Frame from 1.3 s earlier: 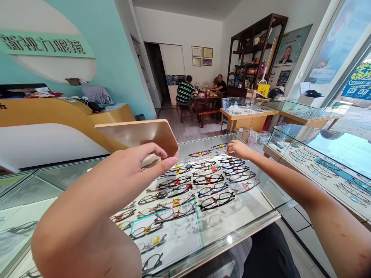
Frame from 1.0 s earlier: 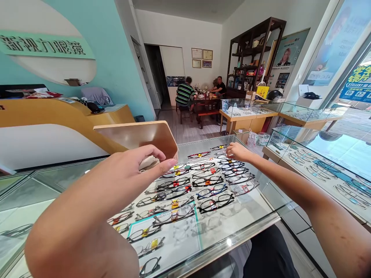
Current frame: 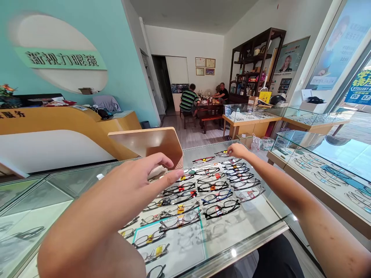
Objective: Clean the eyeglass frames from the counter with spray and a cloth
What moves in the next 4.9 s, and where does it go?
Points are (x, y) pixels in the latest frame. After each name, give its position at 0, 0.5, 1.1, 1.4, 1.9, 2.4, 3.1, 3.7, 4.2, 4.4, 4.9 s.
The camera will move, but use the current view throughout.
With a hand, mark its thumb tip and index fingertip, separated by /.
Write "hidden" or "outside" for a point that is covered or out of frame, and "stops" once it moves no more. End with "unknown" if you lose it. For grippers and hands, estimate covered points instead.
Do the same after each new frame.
clear-framed eyeglasses with lens sticker: hidden (200, 141) (202, 141) (204, 141) (204, 143) (212, 136) (227, 120) (235, 121) (223, 127) (223, 127) (236, 120)
beige cleaning cloth: (158, 171) (166, 152) (181, 145) (185, 145) (177, 143) (169, 142) (198, 150) (156, 182) (131, 201) (122, 208) (176, 163)
small white spray bottle: (101, 178) (101, 178) (101, 178) (101, 178) (101, 178) (101, 178) (101, 178) (101, 178) (110, 195) (111, 197) (214, 110)
left hand: (181, 173)/(172, 172) (189, 146)/(183, 155) (202, 142)/(195, 141) (205, 142)/(199, 143) (189, 136)/(189, 135) (181, 132)/(181, 126) (210, 144)/(209, 139) unknown
right hand: (226, 154)/(228, 153) (209, 143)/(200, 144) (208, 145)/(204, 147) (208, 141)/(206, 142) (207, 145)/(208, 146) (216, 139)/(216, 140) (233, 121)/(227, 122) (237, 122)/(230, 125) (226, 128)/(220, 130) (225, 129)/(219, 131) (238, 119)/(234, 124)

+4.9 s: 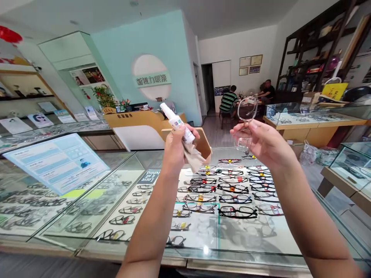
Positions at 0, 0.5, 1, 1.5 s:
clear-framed eyeglasses with lens sticker: (246, 125) (228, 134) (219, 142) (226, 133)
beige cleaning cloth: (193, 157) (201, 164) (199, 164) hidden
small white spray bottle: (178, 124) (195, 133) (197, 141) (206, 144)
left hand: (184, 127)/(190, 132) (191, 124)/(204, 143) (210, 131)/(208, 146) (222, 141)/(209, 153)
right hand: (247, 124)/(245, 128) (229, 133)/(227, 138) (217, 142)/(219, 147) (227, 131)/(225, 135)

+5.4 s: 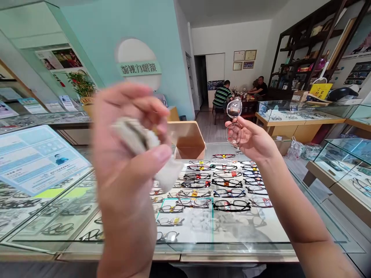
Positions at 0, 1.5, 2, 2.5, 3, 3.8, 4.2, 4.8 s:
clear-framed eyeglasses with lens sticker: (234, 121) (218, 129) (206, 137) (223, 127) (230, 123) (223, 127) stops
beige cleaning cloth: (151, 151) (204, 146) (205, 149) (213, 146) (217, 143) (215, 149) stops
left hand: (181, 127)/(164, 106) (206, 126)/(204, 134) (212, 134)/(205, 136) (212, 131)/(211, 134) (209, 131)/(208, 137) (213, 131)/(211, 139) (214, 132)/(211, 140) (223, 137)/(214, 134)
right hand: (236, 116)/(234, 122) (219, 128)/(217, 133) (206, 137)/(208, 143) (220, 126)/(220, 131) (229, 120)/(228, 124) (221, 125)/(222, 130) (219, 127)/(222, 132) (222, 125)/(220, 129)

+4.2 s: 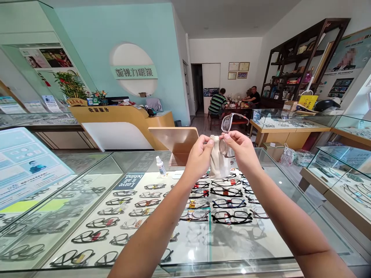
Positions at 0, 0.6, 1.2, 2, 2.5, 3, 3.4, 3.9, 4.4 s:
beige cleaning cloth: (219, 157) (220, 155) (222, 154) (223, 154) (225, 157) (229, 158) (225, 155) (226, 157) (220, 154)
left hand: (216, 140)/(213, 148) (226, 144)/(216, 141) (228, 144)/(219, 141) (230, 146)/(230, 142) (234, 151)/(232, 145) (232, 147)/(236, 142) (235, 152)/(230, 141) (226, 143)/(232, 140) (226, 146)/(226, 141)
right hand: (223, 134)/(224, 139) (226, 133)/(223, 136) (227, 133)/(225, 137) (226, 133)/(224, 137) (230, 139)/(227, 148) (234, 139)/(235, 146) (230, 138)/(230, 147) (229, 135)/(230, 142) (224, 138)/(226, 146)

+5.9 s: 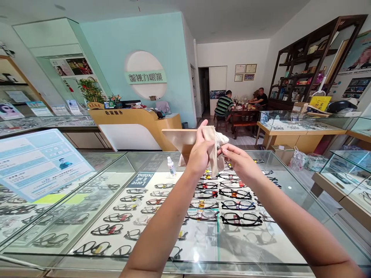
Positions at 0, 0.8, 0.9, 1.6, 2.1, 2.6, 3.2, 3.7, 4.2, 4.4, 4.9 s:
clear-framed eyeglasses with lens sticker: (220, 150) (226, 150) (227, 150) (229, 150) (230, 149) (234, 144) (236, 144) (237, 147) (227, 129) (228, 130) (234, 126)
beige cleaning cloth: (213, 147) (217, 148) (218, 149) (223, 152) (226, 152) (214, 143) (203, 139) (216, 144) (198, 142) stops
left hand: (216, 140)/(208, 121) (223, 137)/(218, 145) (221, 135)/(218, 148) (225, 137)/(219, 150) (234, 147)/(224, 146) (206, 127)/(208, 135) (215, 138)/(213, 125) (237, 152)/(228, 129) (223, 140)/(196, 123) (223, 140)/(196, 124) (220, 138)/(204, 119)
right hand: (221, 149)/(219, 154) (223, 154)/(220, 157) (224, 154)/(221, 156) (226, 156)/(227, 160) (232, 156)/(227, 159) (240, 146)/(239, 151) (240, 143)/(241, 150) (243, 146)/(244, 156) (244, 146)/(256, 123) (248, 145)/(260, 125) (258, 139)/(267, 119)

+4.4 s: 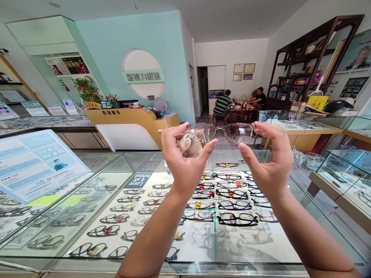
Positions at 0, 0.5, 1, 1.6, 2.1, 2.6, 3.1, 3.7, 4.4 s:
clear-framed eyeglasses with lens sticker: (221, 132) (227, 128) (225, 128) (221, 128) (223, 129) (228, 129) (229, 129) (222, 130) (229, 130)
left hand: (216, 141)/(188, 126) (213, 140)/(196, 121) (213, 139)/(197, 125) (212, 138)/(196, 123) (214, 139)/(196, 125) (217, 141)/(202, 129) (217, 141)/(201, 124) (217, 143)/(193, 124) (217, 139)/(203, 123)
right hand: (241, 146)/(252, 127) (250, 141)/(259, 121) (249, 139)/(254, 123) (244, 140)/(247, 128) (242, 140)/(248, 126) (247, 140)/(256, 123) (247, 145)/(262, 121) (238, 142)/(243, 129) (244, 144)/(259, 125)

